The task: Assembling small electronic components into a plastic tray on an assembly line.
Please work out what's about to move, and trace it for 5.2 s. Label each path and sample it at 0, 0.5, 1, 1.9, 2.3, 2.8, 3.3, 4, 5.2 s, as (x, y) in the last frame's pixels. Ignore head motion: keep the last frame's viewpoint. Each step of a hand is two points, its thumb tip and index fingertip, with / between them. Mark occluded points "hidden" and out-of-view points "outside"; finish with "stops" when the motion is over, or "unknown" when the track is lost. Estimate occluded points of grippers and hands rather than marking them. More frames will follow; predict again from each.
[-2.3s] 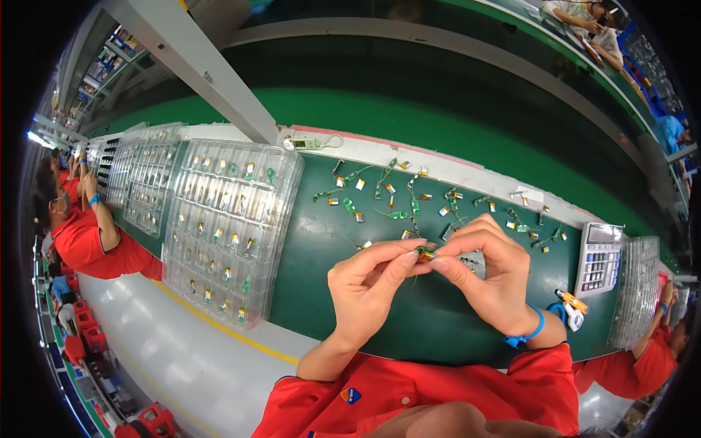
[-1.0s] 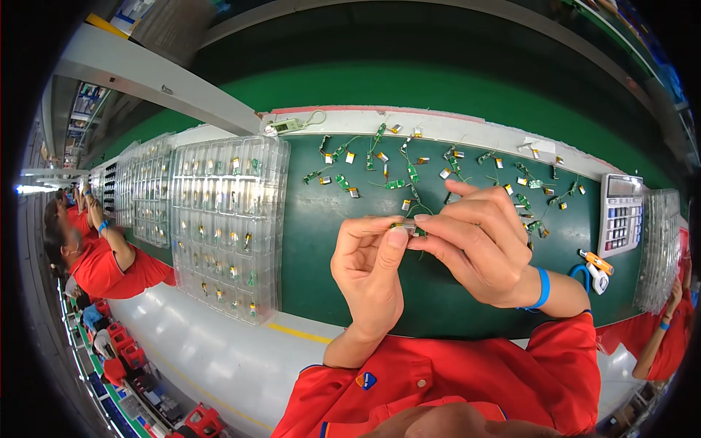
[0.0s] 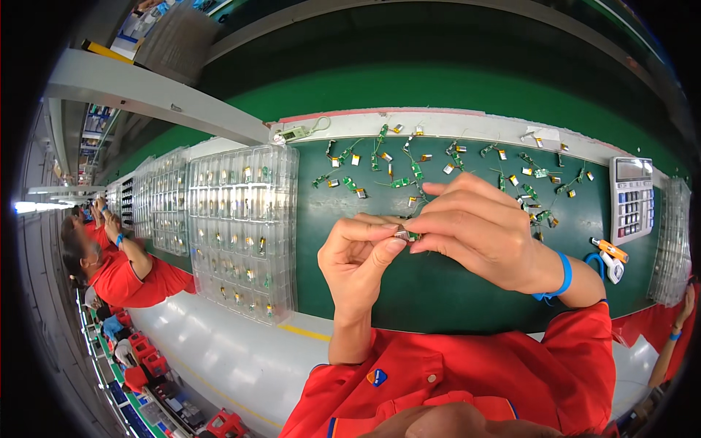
small green circuit board with battery: (406, 234) (406, 245) (408, 244) (403, 242) (402, 241) (413, 254) (407, 245) (410, 246) (414, 233)
left hand: (399, 242)/(384, 233) (399, 251)/(389, 245) (400, 251)/(390, 248) (397, 251)/(386, 239) (396, 249)/(398, 242) (401, 252)/(406, 256) (397, 256)/(397, 238) (404, 256)/(402, 245) (411, 252)/(409, 220)
right hand: (421, 244)/(420, 222) (423, 248)/(417, 226) (424, 248)/(417, 229) (419, 252)/(414, 235) (420, 255)/(410, 230) (416, 248)/(420, 250) (416, 242)/(416, 248) (421, 259)/(419, 246) (428, 239)/(428, 224)

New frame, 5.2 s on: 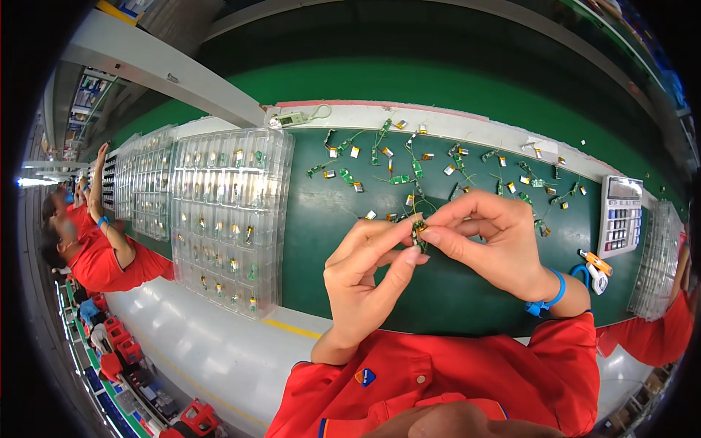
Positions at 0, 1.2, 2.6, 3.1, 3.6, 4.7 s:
small green circuit board with battery: (418, 232) (422, 226) (426, 250) (401, 252) (402, 249) (197, 272)
left hand: (413, 251)/(415, 218) (407, 241)/(405, 215) (409, 264)/(408, 241) (392, 265)/(388, 243) (389, 259)/(383, 239) (200, 281)/(193, 279)
right hand: (433, 239)/(433, 224) (427, 226)/(420, 218) (419, 274)/(430, 265) (425, 261)/(426, 236) (439, 240)/(445, 229) (424, 216)/(421, 212)

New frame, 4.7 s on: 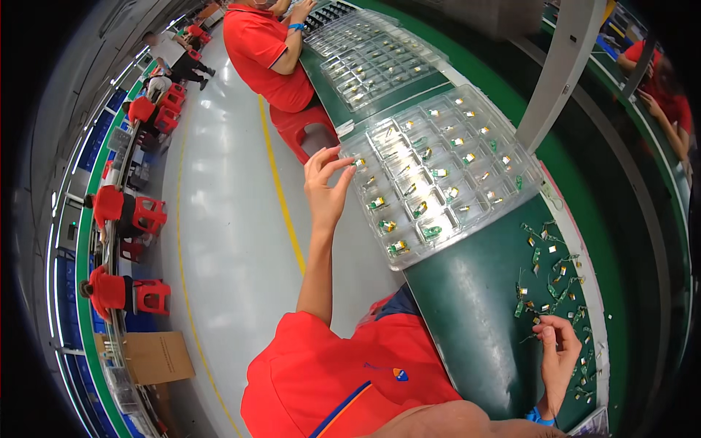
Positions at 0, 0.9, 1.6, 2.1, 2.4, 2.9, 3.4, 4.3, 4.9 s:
small green circuit board with battery: hidden hidden hidden (582, 311) (589, 314) (582, 318) (580, 328) (577, 339) (589, 335)
left hand: (352, 170)/(349, 161) (561, 248)/(559, 243) (554, 227)/(556, 223) (569, 301)/(580, 293) (568, 306)/(576, 297) (558, 310)/(568, 303) (552, 317)/(564, 312) (559, 325)/(561, 328) (564, 320)/(565, 322)
right hand: (547, 325)/(543, 320) (620, 352)/(624, 349) (611, 341)/(610, 341) (558, 327)/(567, 322) (574, 323)/(565, 318) (569, 328)/(574, 321) (571, 335)/(579, 330) (589, 345)/(599, 336) (576, 352)/(587, 344)

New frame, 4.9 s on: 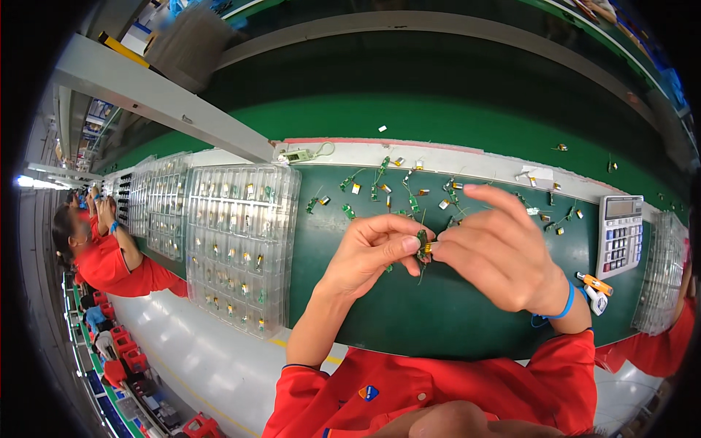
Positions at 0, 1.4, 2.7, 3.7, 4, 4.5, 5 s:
small green circuit board with battery: (424, 246) (421, 232) (415, 228) (408, 240) (411, 241) (412, 235) (421, 240)
left hand: (410, 241)/(420, 236) (409, 230)/(414, 221) (399, 226)/(399, 216) (407, 244)/(410, 239) (409, 246)/(412, 241) (405, 240)/(404, 230) (409, 240)/(408, 229)
right hand: (454, 255)/(448, 244) (434, 240)/(443, 234) (419, 242)/(427, 221) (423, 251)/(425, 234) (423, 254)/(423, 234) (423, 252)/(423, 230) (417, 256)/(428, 235)

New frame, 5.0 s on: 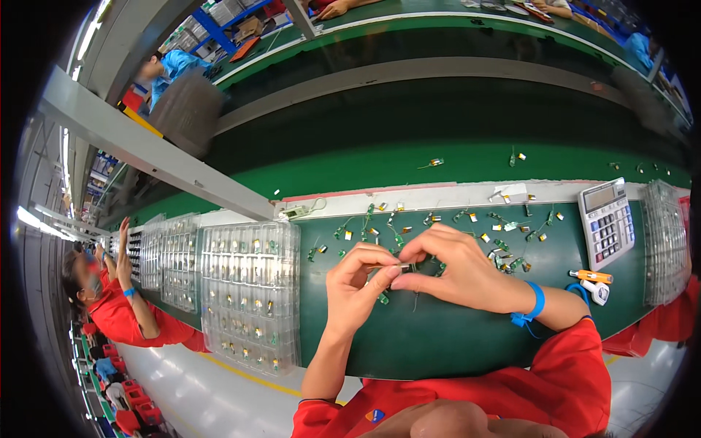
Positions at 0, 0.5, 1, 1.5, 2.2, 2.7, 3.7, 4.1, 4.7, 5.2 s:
small green circuit board with battery: (405, 268) (416, 272) (419, 281) (420, 273) (404, 272) (386, 265) hidden hidden hidden hidden
left hand: (396, 270)/(393, 261) (426, 292)/(427, 247) (433, 297)/(445, 265) (428, 296)/(438, 256) (394, 271)/(418, 262) (386, 277)/(390, 257) (285, 339)/(280, 334) (212, 345)/(207, 344) (143, 293)/(138, 289) (173, 312)/(164, 304)
right hand: (402, 282)/(410, 263) (404, 285)/(410, 290) (415, 292)/(402, 288) (412, 278)/(418, 298) (411, 281)/(402, 305) (415, 288)/(408, 304) (431, 256)/(432, 257) (419, 248)/(420, 253) unknown

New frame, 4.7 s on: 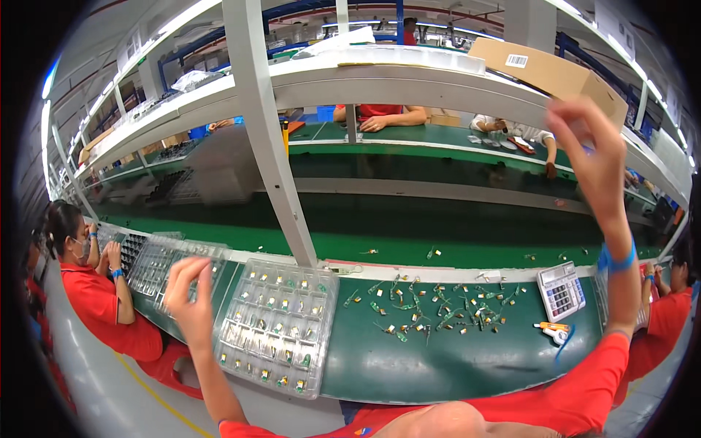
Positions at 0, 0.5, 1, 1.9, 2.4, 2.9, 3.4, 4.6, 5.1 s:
clear plastic compartment tray: (411, 58) (399, 52) (284, 273) (276, 326) stops
small green circuit board with battery: (371, 251) (371, 251) (371, 251) (371, 251) (371, 251) hidden hidden (489, 226) (489, 228)
small green circuit board with battery: (433, 253) (433, 253) (433, 253) (433, 253) (433, 253) (387, 250) (458, 241) hidden hidden
left hand: (208, 272)/(208, 265) (282, 286)/(285, 274) (98, 340)/(118, 287) (221, 331)/(220, 315) (331, 279)/(334, 272) (329, 249)/(332, 248) (416, 272)/(417, 268) (465, 258)/(469, 253) (464, 258)/(467, 254)
right hand: (550, 125)/(553, 109) (463, 44)/(464, 42) (375, 404)/(352, 399) (299, 386)/(291, 351) (407, 247)/(410, 238) (392, 251)/(392, 247) (463, 243)/(465, 240) (486, 270)/(482, 253) (479, 267)/(484, 258)

